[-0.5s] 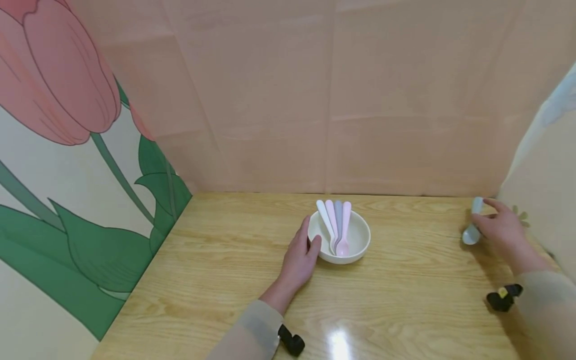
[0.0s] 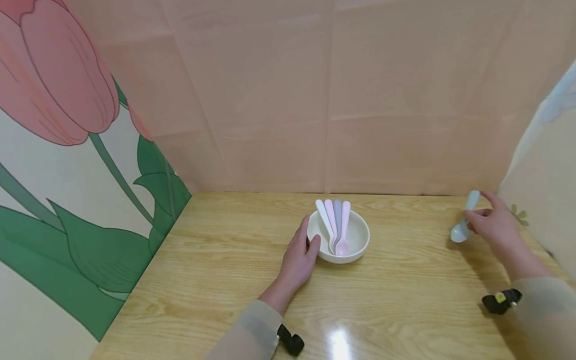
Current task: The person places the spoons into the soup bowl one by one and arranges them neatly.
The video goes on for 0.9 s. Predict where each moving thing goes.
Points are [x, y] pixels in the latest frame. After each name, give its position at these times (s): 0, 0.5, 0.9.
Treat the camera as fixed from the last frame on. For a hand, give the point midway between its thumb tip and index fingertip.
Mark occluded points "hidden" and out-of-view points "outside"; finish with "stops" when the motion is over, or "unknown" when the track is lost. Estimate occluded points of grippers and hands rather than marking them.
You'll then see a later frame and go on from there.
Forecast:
light blue plastic spoon: [466, 217] [451, 211] [436, 206]
right hand: [485, 200] [468, 193] [454, 188]

